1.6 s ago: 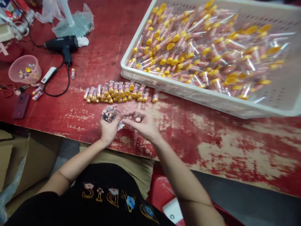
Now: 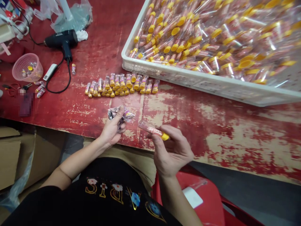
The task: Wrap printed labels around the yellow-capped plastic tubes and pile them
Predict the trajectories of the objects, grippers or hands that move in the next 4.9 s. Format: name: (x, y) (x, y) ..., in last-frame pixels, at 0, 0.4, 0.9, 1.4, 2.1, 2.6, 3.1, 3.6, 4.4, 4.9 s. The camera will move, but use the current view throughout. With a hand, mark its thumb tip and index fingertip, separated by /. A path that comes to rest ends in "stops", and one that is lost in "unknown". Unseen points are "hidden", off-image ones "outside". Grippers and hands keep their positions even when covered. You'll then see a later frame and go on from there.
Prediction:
bunch of printed labels: (119, 116) (120, 117) (120, 126) (118, 128) (79, 120) (102, 114) (120, 103) (112, 106) (118, 112) (123, 119)
yellow-capped plastic tube: (154, 131) (138, 126) (133, 123) (132, 123) (98, 88) (98, 88) hidden hidden hidden hidden
yellow-capped plastic tube: hidden hidden hidden hidden hidden hidden hidden (187, 82) (142, 124) (140, 121)
left hand: (129, 107)/(121, 117) (130, 110)/(126, 119) (133, 120)/(130, 126) (132, 125)/(127, 133) (85, 112)/(83, 113) (105, 106)/(106, 108) (130, 95)/(124, 105) (120, 98)/(117, 108) (133, 113)/(128, 113) (138, 123)/(136, 121)
right hand: (152, 135)/(161, 126) (145, 139)/(148, 129) (138, 135)/(145, 125) (137, 132)/(142, 125) (93, 101)/(93, 98) (116, 112)/(115, 112) (173, 66)/(169, 70) (172, 89)/(183, 68) (149, 136)/(150, 120) (146, 129)/(148, 120)

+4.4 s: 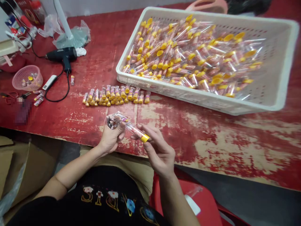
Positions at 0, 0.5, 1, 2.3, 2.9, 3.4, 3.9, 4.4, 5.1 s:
bunch of printed labels: (115, 121) (120, 128) (119, 129) (96, 120) (108, 113) (113, 115) (113, 122) (123, 120) (119, 124)
yellow-capped plastic tube: (137, 132) (134, 129) (132, 128) hidden hidden hidden hidden hidden hidden
yellow-capped plastic tube: hidden hidden hidden hidden hidden (153, 118) (138, 128) (138, 124) (134, 125)
left hand: (128, 122)/(124, 121) (133, 131)/(131, 129) (133, 131)/(136, 131) (101, 112)/(100, 109) (118, 107)/(113, 106) (124, 111)/(119, 112) (125, 117)/(123, 115) (140, 127)/(133, 125) (132, 127)/(130, 125)
right hand: (144, 143)/(144, 128) (140, 136)/(142, 128) (139, 136)/(142, 131) (111, 118)/(112, 119) (169, 57)/(172, 63) (151, 121)/(164, 111) (144, 140)/(153, 134) (144, 137)/(145, 125) (140, 135)/(142, 129)

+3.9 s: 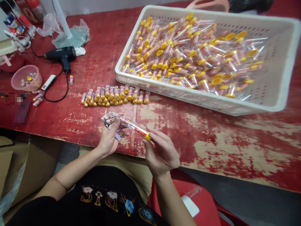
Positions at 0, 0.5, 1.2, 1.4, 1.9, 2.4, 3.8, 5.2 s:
bunch of printed labels: (112, 123) (122, 121) (118, 125) (111, 121) (92, 119) (101, 114) (110, 125) (106, 123)
yellow-capped plastic tube: (137, 129) (138, 126) (133, 126) (124, 120) hidden hidden hidden hidden
yellow-capped plastic tube: hidden hidden hidden hidden hidden hidden (134, 131) (117, 127)
left hand: (124, 118)/(122, 116) (139, 128)/(132, 126) (131, 128)/(130, 126) (122, 121)/(121, 121) (98, 114)/(97, 111) (108, 107)/(107, 111) (119, 118)/(116, 122) (116, 125)/(114, 122)
right hand: (143, 141)/(152, 135) (143, 139)/(144, 127) (139, 136)/(141, 130) (131, 127)/(131, 121) (127, 83)/(125, 79) (155, 50)/(155, 57) (131, 134)/(132, 128) (124, 134)/(123, 129)

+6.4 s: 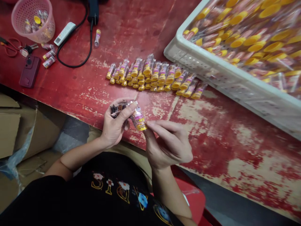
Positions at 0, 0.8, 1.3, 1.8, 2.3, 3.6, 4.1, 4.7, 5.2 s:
bunch of printed labels: (120, 109) (105, 107) (99, 101) (139, 102) (162, 91) (158, 114) (160, 117) (158, 119) (154, 120)
yellow-capped plastic tube: (138, 117) (124, 69) hidden hidden hidden hidden hidden hidden hidden
yellow-capped plastic tube: hidden hidden hidden hidden hidden (204, 141) (198, 142) (190, 145) (168, 136)
left hand: (136, 104)/(130, 101) (111, 98)/(110, 96) (106, 92)/(103, 88) (162, 96)/(144, 103) (183, 81)/(159, 91) (181, 106)/(163, 108) (187, 112)/(164, 115) (187, 114)/(164, 117) (179, 117)/(160, 116)
right hand: (144, 126)/(147, 123) (128, 79)/(127, 79) (109, 95)/(113, 95) (158, 101)/(153, 107) unknown

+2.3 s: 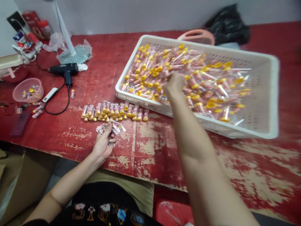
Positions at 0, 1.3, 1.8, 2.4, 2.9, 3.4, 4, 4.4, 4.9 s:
bunch of printed labels: (109, 129) (112, 145) (111, 147) (112, 149) (110, 150) (108, 149) (114, 154) (112, 155) (82, 143)
yellow-capped plastic tube: hidden (144, 159) (137, 161) (135, 165) (124, 160) (132, 161) (129, 157) (125, 155) (93, 113)
left hand: (114, 124)/(111, 129) (119, 138)/(116, 139) (119, 142)/(118, 144) (121, 143)/(119, 146) (121, 145)/(116, 146) (116, 140)/(114, 141) (128, 158)/(124, 149) (127, 160)/(122, 144) (85, 135)/(83, 130)

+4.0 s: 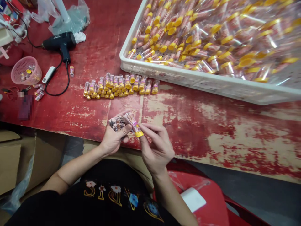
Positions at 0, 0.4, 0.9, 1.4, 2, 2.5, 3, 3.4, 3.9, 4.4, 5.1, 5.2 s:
bunch of printed labels: (119, 123) (116, 125) (86, 119) (100, 112) (105, 100) (115, 109) (114, 118) (111, 114) (101, 110) (109, 108) (109, 117) (110, 118)
yellow-capped plastic tube: (135, 125) (130, 123) (94, 87) hidden hidden hidden hidden hidden hidden hidden hidden hidden
yellow-capped plastic tube: hidden hidden hidden hidden (180, 43) (143, 117) (133, 120) (126, 114) hidden hidden hidden hidden
yellow-capped plastic tube: hidden hidden hidden hidden hidden hidden hidden hidden hidden hidden (134, 112) (147, 117)
left hand: (134, 125)/(129, 119) (133, 127)/(127, 114) (87, 111)/(85, 107) (107, 105)/(104, 104) (114, 91)/(110, 94) (128, 101)/(121, 106) (131, 117)/(126, 109) (124, 113)/(121, 110) (107, 104)/(104, 101) (115, 98)/(112, 102) (116, 105)/(115, 113) (116, 104)/(115, 112)
right hand: (140, 136)/(143, 125) (137, 133)/(138, 126) (95, 89)/(95, 90) (112, 109)/(111, 111) (172, 50)/(174, 46) (148, 125)/(151, 114) (140, 129)/(142, 120) (133, 124)/(133, 116) (126, 79)/(124, 75) (166, 56)/(174, 59) (136, 114)/(129, 113) (149, 120)/(138, 113)

